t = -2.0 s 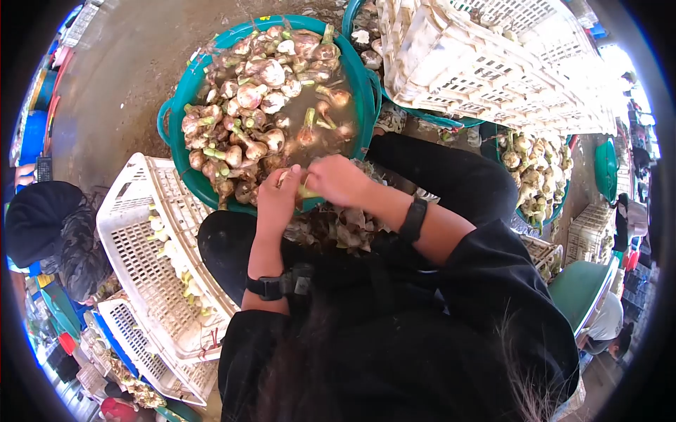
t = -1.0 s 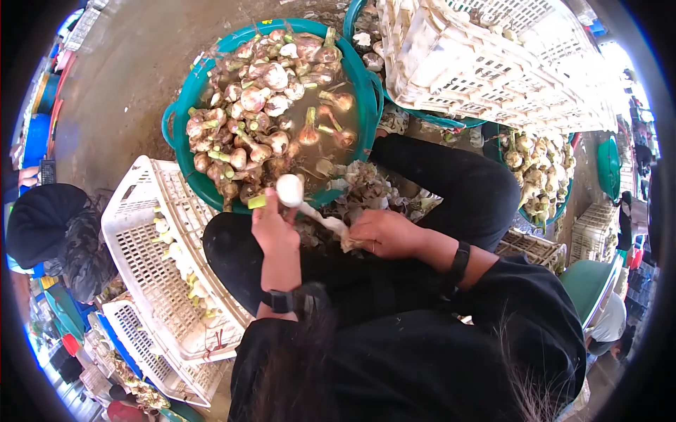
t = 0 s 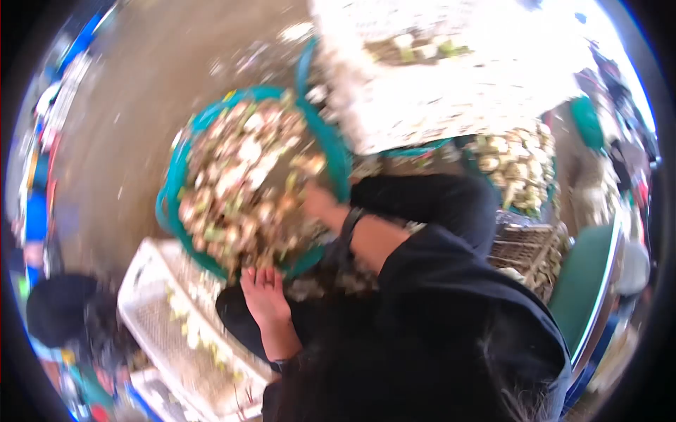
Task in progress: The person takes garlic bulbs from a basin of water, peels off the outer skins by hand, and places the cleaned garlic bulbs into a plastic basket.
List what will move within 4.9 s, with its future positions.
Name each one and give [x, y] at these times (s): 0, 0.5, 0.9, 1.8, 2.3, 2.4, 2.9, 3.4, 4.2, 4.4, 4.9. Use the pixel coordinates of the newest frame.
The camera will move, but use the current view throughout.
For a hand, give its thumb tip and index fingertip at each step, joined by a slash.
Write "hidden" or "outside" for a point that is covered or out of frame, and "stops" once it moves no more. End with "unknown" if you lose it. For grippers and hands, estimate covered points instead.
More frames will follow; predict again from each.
garlic bulb with green stem: hidden [293, 252] [302, 253] [253, 270] hidden hidden hidden hidden hidden hidden hidden
small garlic bulb with green stem: [299, 217] [299, 217] [299, 217] [299, 217] [267, 247] [260, 252] [282, 269] [291, 268] [276, 270] [271, 268] hidden
left hand: [240, 272]/[252, 264] [290, 240]/[299, 246] [298, 251]/[290, 232] [233, 268]/[241, 264] [261, 245]/[278, 240] [264, 237]/[280, 235] [278, 248]/[289, 248] [295, 264]/[296, 252] [264, 258]/[267, 260] [253, 257]/[268, 261] [261, 248]/[279, 242]
right hand: [305, 200]/[308, 188] [316, 265]/[322, 259] [311, 254]/[316, 265] [329, 262]/[329, 251] [274, 223]/[272, 211] [279, 235]/[271, 228] [301, 249]/[303, 256] [299, 245]/[299, 249] [318, 277]/[314, 269] [327, 267]/[329, 255] [298, 177]/[313, 155]

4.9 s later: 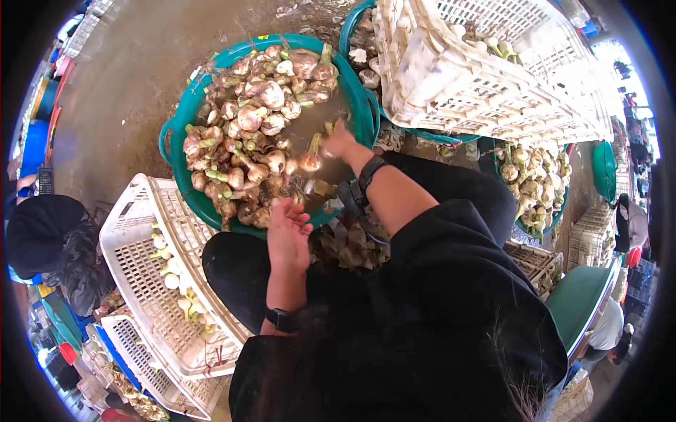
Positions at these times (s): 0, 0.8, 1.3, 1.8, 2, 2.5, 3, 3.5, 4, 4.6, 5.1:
garlic bulb with green stem: [331, 141] [300, 207] [306, 209] [292, 207] [293, 213] [290, 214] [186, 288] hidden hidden hidden hidden
garlic bulb with green stem: [312, 160] [312, 160] [312, 160] [312, 160] [312, 160] [312, 160] [316, 170] [298, 197] [290, 211] [308, 211] [278, 213]
left hand: [270, 199]/[289, 197] [291, 199]/[297, 180] [300, 212]/[295, 195] [285, 210]/[276, 207] [287, 211]/[277, 210] [283, 208]/[274, 212] [189, 286]/[198, 271] [285, 176]/[293, 178] [270, 183]/[291, 183] [309, 214]/[302, 196] [257, 207]/[269, 206]
right hand: [320, 134]/[340, 115] [318, 193]/[315, 209] [323, 198]/[317, 203] [318, 206]/[309, 191] [310, 212]/[308, 208] [305, 210]/[301, 206] [315, 179]/[331, 169] [307, 202]/[316, 208] [307, 206]/[311, 214] [323, 184]/[311, 191] [353, 225]/[352, 201]

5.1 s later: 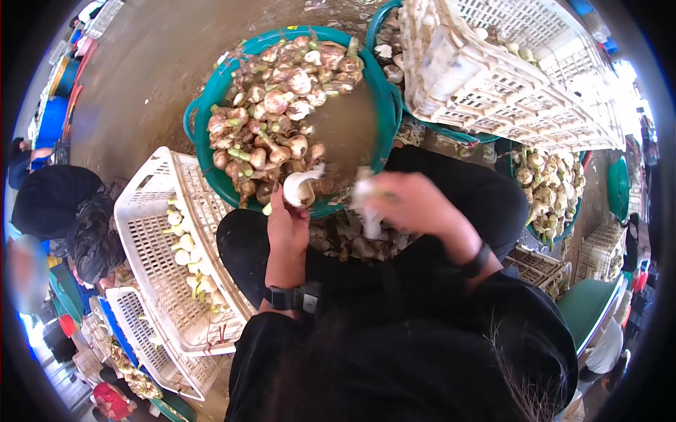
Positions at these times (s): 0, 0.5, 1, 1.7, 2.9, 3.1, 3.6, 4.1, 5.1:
garlic bulb with green stem: [298, 190] [297, 194] [293, 198] [280, 206] hidden hidden hidden hidden hidden
garlic bulb with green stem: hidden hidden hidden hidden [325, 185] [326, 189] [330, 192] [339, 188] [322, 192]
left hand: [278, 184]/[290, 184] [289, 188]/[296, 186] [270, 197]/[283, 195] [264, 204]/[270, 195] [317, 182]/[327, 184] [329, 179]/[338, 179] [335, 185]/[337, 170] [332, 200]/[337, 175] [313, 186]/[313, 184]
right hand: [371, 204]/[371, 182] [416, 156]/[408, 157] [306, 201]/[320, 198] [348, 219]/[355, 220] [330, 211]/[338, 211] [332, 192]/[337, 205] [338, 205]/[339, 212] [344, 183]/[340, 185] [350, 206]/[346, 193]

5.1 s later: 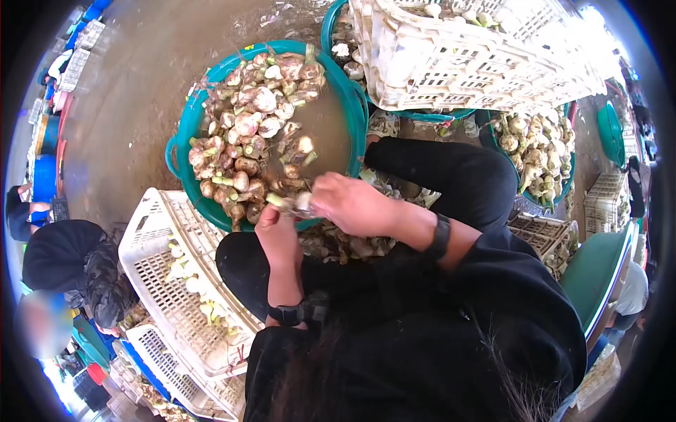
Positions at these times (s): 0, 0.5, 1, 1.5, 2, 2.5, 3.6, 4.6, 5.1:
garlic bulb with green stem: [298, 204] [340, 124] hidden hidden hidden hidden hidden hidden hidden
garlic bulb with green stem: [292, 171] [292, 171] [281, 180] [296, 205] [301, 203] [294, 199] hidden hidden hidden
garlic bulb with green stem: hidden hidden hidden hidden hidden [312, 148] [300, 181] [310, 206] [297, 199]
left hand: [289, 200]/[288, 197] [281, 209]/[275, 198] [269, 192]/[268, 189] [291, 186]/[292, 185] [295, 194]/[299, 185] [284, 200]/[281, 189] [275, 186]/[283, 189] [302, 194]/[304, 179] [290, 201]/[284, 188]
right hand: [326, 212]/[319, 200] [361, 85]/[321, 103] [291, 183]/[299, 182] [307, 208]/[314, 209] [315, 207]/[320, 215] [325, 186]/[314, 192] [290, 166]/[291, 157] [316, 199]/[314, 209] [319, 187]/[307, 184]

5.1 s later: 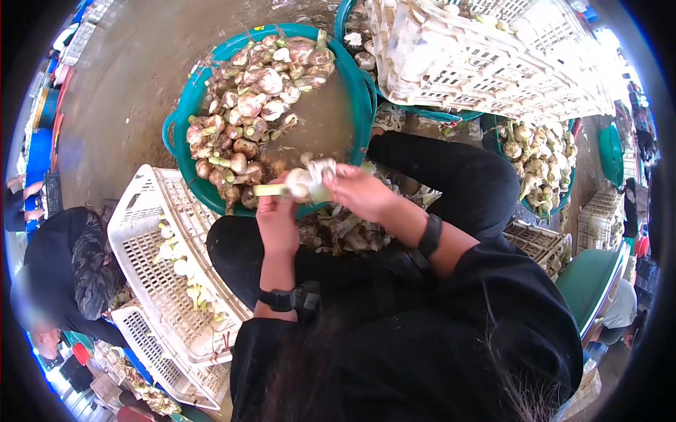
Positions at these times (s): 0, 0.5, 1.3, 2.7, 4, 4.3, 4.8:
garlic bulb with green stem: [297, 186] [221, 231] hidden hidden hidden hidden hidden
garlic bulb with green stem: hidden hidden [287, 183] [299, 183] [348, 104] hidden hidden
left hand: [291, 187]/[285, 173] [210, 226]/[222, 222] [272, 160]/[287, 166] [278, 183]/[282, 172] [298, 192]/[301, 190] [310, 197]/[309, 188] [276, 161]/[281, 167]
right hand: [323, 175]/[310, 171] [373, 152]/[363, 161] [299, 197]/[308, 194] [343, 183]/[335, 181] [367, 77]/[321, 86] [282, 172]/[284, 160] [297, 177]/[296, 171]

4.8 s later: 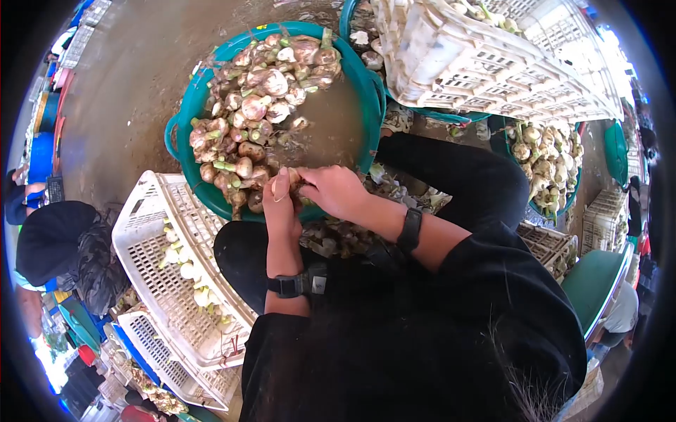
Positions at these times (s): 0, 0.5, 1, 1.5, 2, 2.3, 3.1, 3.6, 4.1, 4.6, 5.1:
garlic bulb with green stem: [293, 179] [302, 188] [314, 184] [202, 262] hidden hidden hidden hidden hidden hidden hidden
garlic bulb with green stem: hidden hidden hidden hidden hidden hidden [321, 198] [320, 206] [297, 194] [299, 195] [273, 209]
left hand: [283, 167]/[289, 172] [291, 178]/[296, 168] [314, 191]/[309, 176] [191, 259]/[201, 244] [253, 184]/[262, 184] [286, 165]/[293, 168] [307, 184]/[316, 176] [323, 223]/[312, 180] [280, 199]/[287, 191] [305, 208]/[298, 210] [254, 211]/[260, 215]
right hand: [306, 185]/[305, 177] [321, 171]/[322, 189] [337, 161]/[326, 167] [374, 194]/[375, 191] [283, 145]/[286, 145] [322, 189]/[325, 182] [330, 197]/[333, 209] [329, 192]/[337, 195] [360, 202]/[349, 201] [324, 190]/[333, 189] [324, 195]/[322, 190]

